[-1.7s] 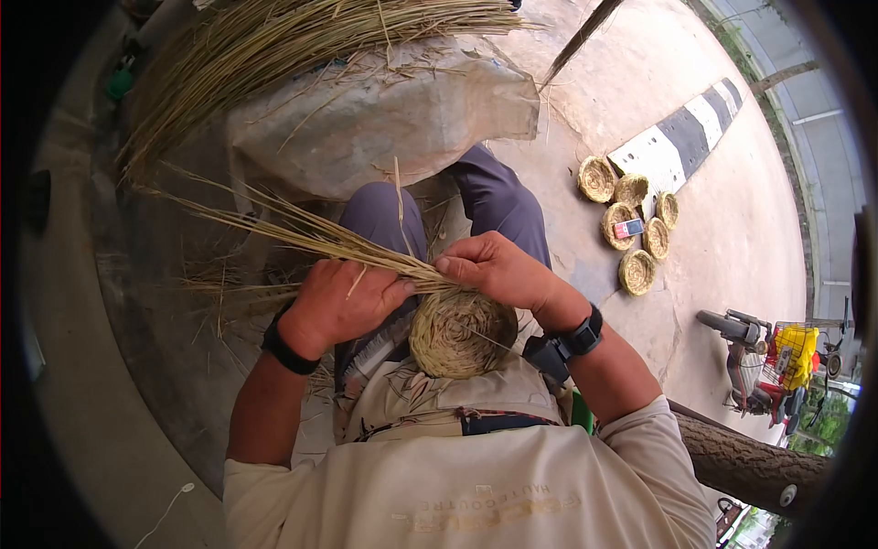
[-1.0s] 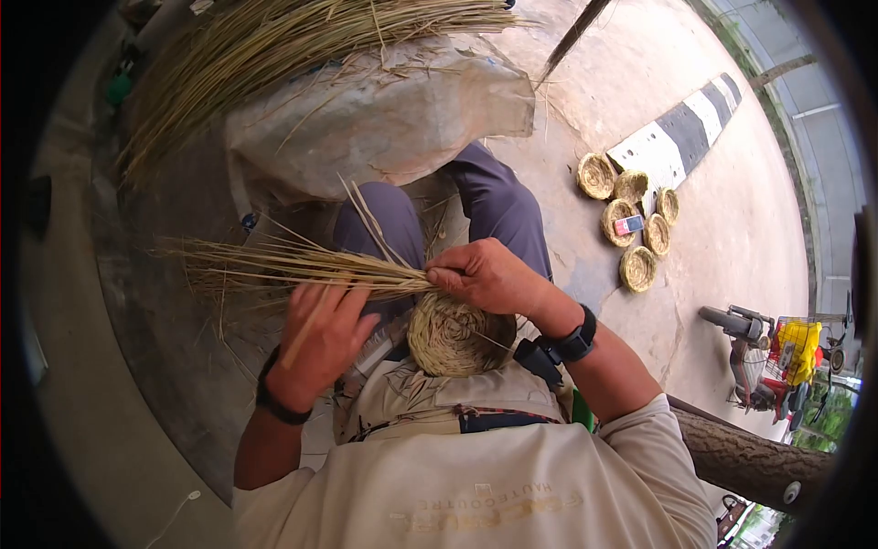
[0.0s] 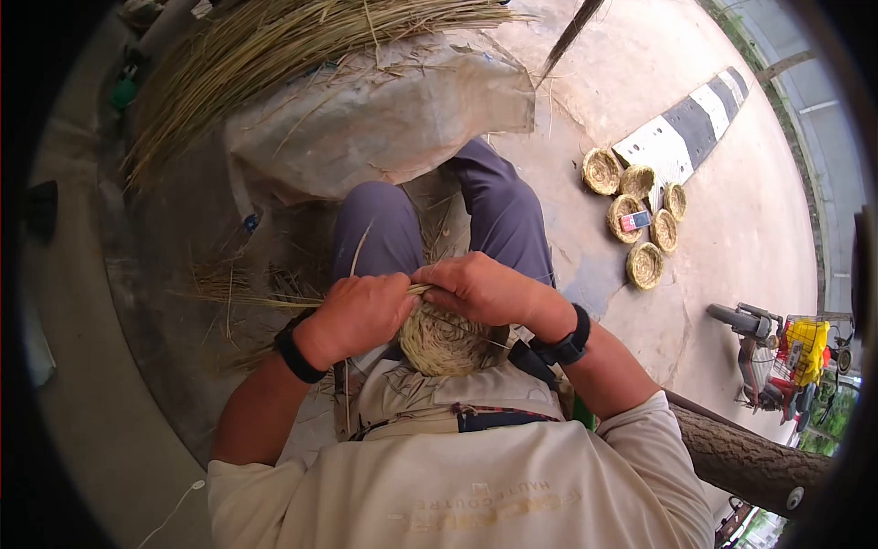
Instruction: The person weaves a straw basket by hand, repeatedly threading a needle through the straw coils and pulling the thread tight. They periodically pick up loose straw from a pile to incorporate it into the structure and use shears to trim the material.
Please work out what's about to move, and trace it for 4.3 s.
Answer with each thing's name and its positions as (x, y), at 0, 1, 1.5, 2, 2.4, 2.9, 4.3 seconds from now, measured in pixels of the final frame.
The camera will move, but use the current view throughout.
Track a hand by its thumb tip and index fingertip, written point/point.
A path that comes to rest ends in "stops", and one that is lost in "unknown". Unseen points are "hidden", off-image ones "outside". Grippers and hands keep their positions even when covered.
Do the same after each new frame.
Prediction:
partly woven straw basket: (449, 336) (432, 312) (414, 335) (401, 356) (390, 327) (352, 269) (405, 254)
long metal needle: (490, 328) (494, 301) (446, 255) (315, 270) (384, 360) (472, 243) (349, 234)
left hand: (413, 304)/(394, 296) (385, 285)/(385, 270) (378, 304)/(382, 285) (370, 311)/(377, 294) (369, 304)/(372, 286) (306, 252)/(304, 239) (355, 265)/(350, 240)
right hand: (429, 302)/(416, 281) (524, 323)/(519, 316) (461, 290)/(444, 292) (361, 296)/(347, 281) (419, 357)/(382, 330) (496, 281)/(483, 264) (390, 299)/(401, 312)

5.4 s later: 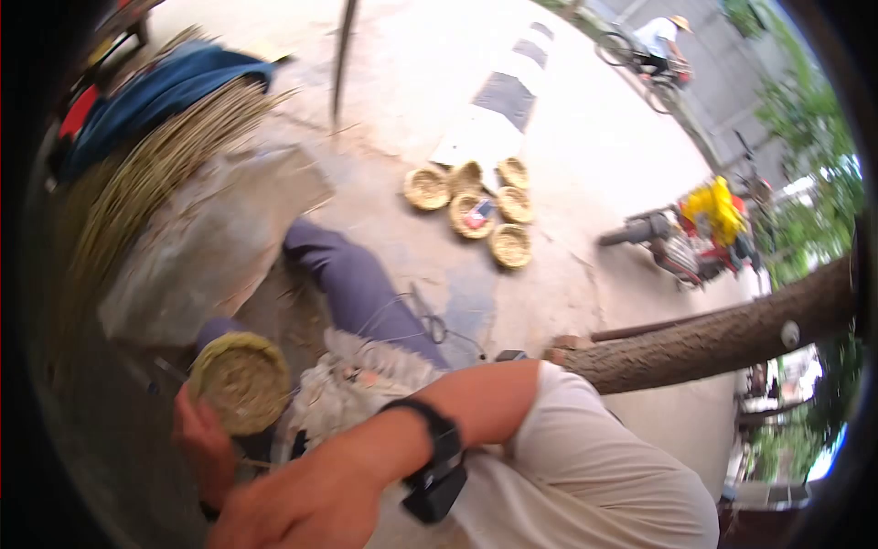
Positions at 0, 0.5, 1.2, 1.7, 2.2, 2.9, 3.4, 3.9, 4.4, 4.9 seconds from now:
partly woven straw basket: (240, 383) (245, 398) (255, 422) (277, 454) (237, 464) (164, 476) (287, 461) (299, 447) (297, 441) (281, 405)
long metal needle: (170, 369) (176, 379) (186, 395) (230, 417) (146, 289) (262, 363) (302, 382) (249, 309) (279, 385) (282, 420)

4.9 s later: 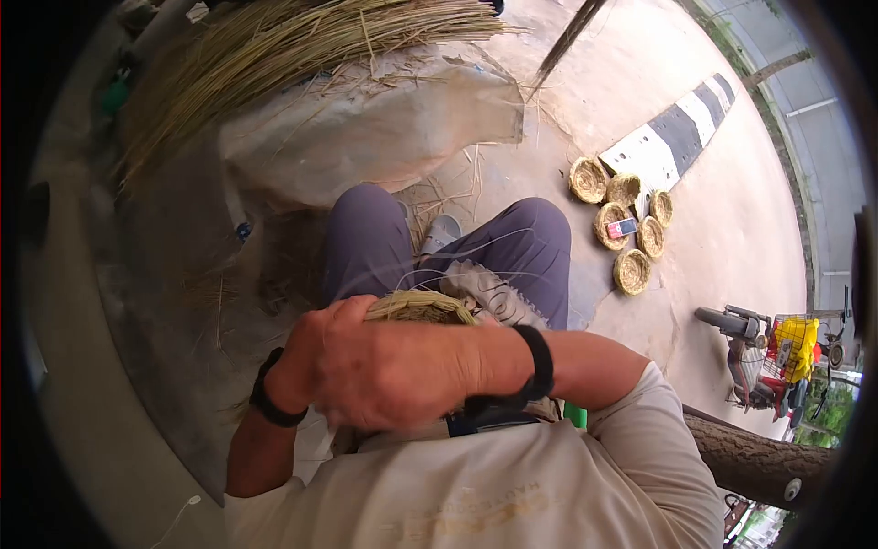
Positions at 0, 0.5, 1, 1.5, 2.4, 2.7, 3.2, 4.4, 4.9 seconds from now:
partly woven straw basket: (418, 310) (387, 327) (327, 263) (384, 267) (415, 247) (426, 302) (442, 307) (392, 339) (395, 335)
long metal needle: (421, 327) (419, 377) (388, 331) (363, 290) (336, 232) (378, 226) (381, 161) (346, 241) (386, 242)
left hand: (364, 326)/(372, 302) (345, 305)/(340, 299) (270, 267)/(269, 255) (331, 277)/(329, 259) (346, 276)/(341, 250) (373, 289)/(374, 263) (383, 293)/(386, 278) (343, 316)/(348, 294) (357, 311)/(376, 281)
right hand: (347, 380)/(334, 372) (428, 349)/(405, 333) (538, 271)/(526, 252) (389, 321)/(397, 305) (374, 294)/(383, 297) (402, 235)/(419, 229) (391, 202)/(385, 206) (393, 269)/(370, 257) (438, 239)/(426, 261)

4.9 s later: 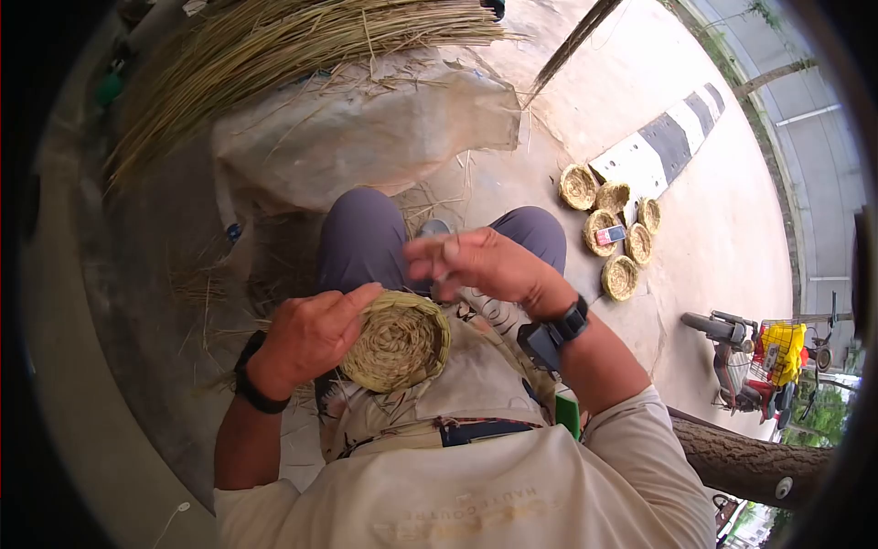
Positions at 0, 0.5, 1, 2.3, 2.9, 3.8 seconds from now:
partly woven straw basket: (394, 342) (394, 342) (403, 325) (328, 274) (385, 275) (413, 326)
long metal needle: (386, 248) (419, 250) (326, 448) hidden (354, 298) (367, 213)
left hand: (354, 317)/(375, 287) (345, 335)/(344, 302) (355, 334)/(354, 307) (270, 281)/(264, 268) (326, 284)/(323, 269) (365, 309)/(368, 284)
right hand: (439, 246)/(426, 268) (424, 241)/(420, 264) (345, 427)/(344, 420) (516, 315)/(504, 302) (387, 330)/(392, 318) (384, 254)/(395, 248)

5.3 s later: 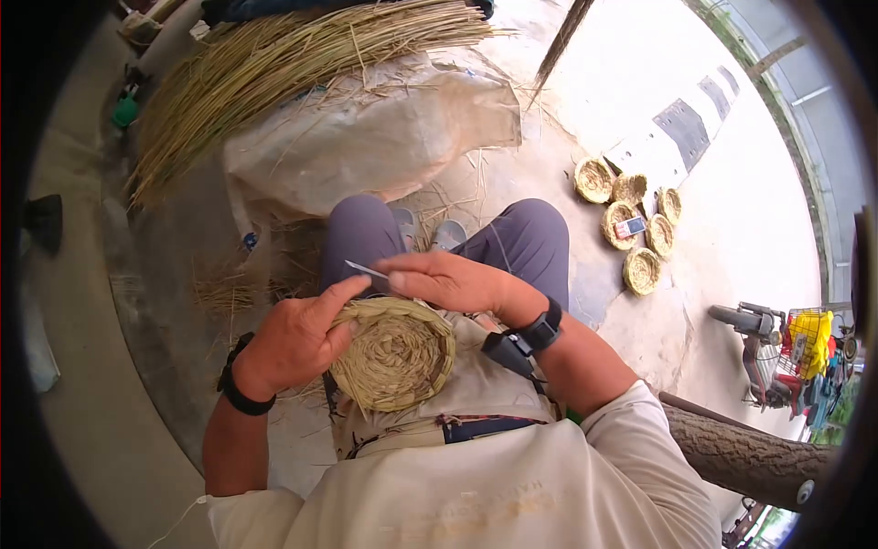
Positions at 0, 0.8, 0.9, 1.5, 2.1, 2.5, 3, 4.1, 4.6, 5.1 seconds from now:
partly woven straw basket: (392, 353) (406, 356) (404, 354) (424, 352) (409, 320) (307, 283) (385, 301) (413, 271) (432, 335) (316, 298)
long metal needle: (366, 270) (382, 305) (382, 313) (384, 369) (389, 435) (691, 190) (376, 304) (346, 249) (463, 160) (656, 55)
left hand: (348, 328)/(361, 292) (365, 328)/(376, 295) (352, 333)/(361, 301) (377, 331)/(380, 308) (368, 317)/(358, 313) (261, 277)/(258, 276) (338, 295)/(333, 285) (357, 290)/(348, 271) (387, 319)/(373, 322) (268, 289)/(258, 285)
right hand: (405, 290)/(388, 275) (405, 326)/(414, 303) (407, 323)/(418, 306) (428, 206)/(400, 217) (414, 398)/(398, 387) (701, 219)/(692, 204) (406, 335)/(409, 320) (390, 312)/(395, 308) (378, 251)/(385, 239) (647, 117)/(617, 83)

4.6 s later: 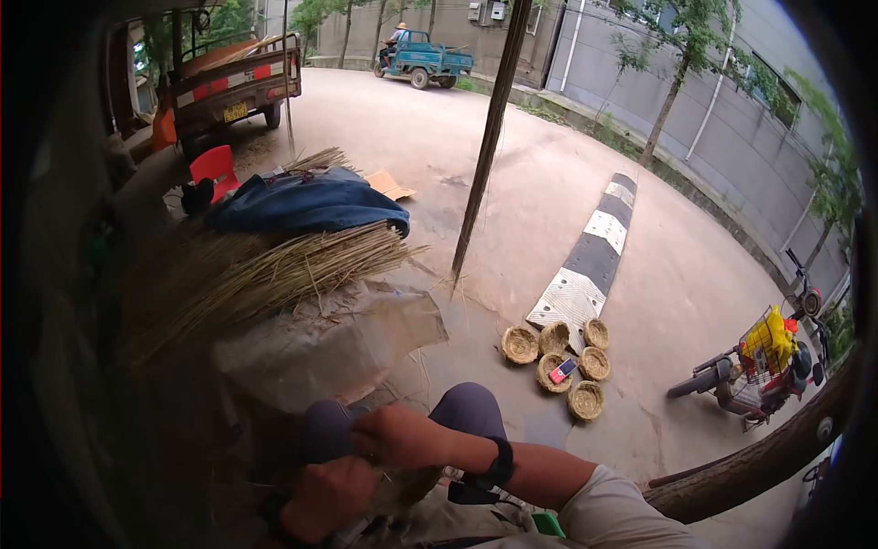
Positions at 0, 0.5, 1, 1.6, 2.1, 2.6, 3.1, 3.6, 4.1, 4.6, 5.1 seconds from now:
partly woven straw basket: (401, 486) (316, 468) (215, 478) (368, 502) (377, 501) (384, 500) (381, 490) (351, 481) (299, 452) (357, 461) (368, 454)
long metal needle: (396, 380) (487, 292) (644, 303) (406, 465) (401, 434) (375, 494) outside (345, 529) (345, 501) (346, 472) (329, 457)
left hand: (368, 480)/(358, 482) (280, 462)/(273, 458) (190, 470)/(182, 464) (338, 487)/(341, 463) (348, 490)/(352, 466) (342, 494)/(342, 477) (346, 496)/(344, 472) (312, 473)/(308, 467) (261, 452)/(255, 442) (320, 467)/(315, 454) (336, 473)/(328, 459)
right hand: (355, 436)/(358, 429) (490, 330)/(465, 322) (633, 313)/(626, 305) (416, 472)/(414, 475) (386, 430)/(396, 441) (410, 413)/(413, 431) outside (459, 436)/(445, 433) (523, 412)/(511, 409) (373, 489)/(371, 480) (356, 479)/(359, 476)

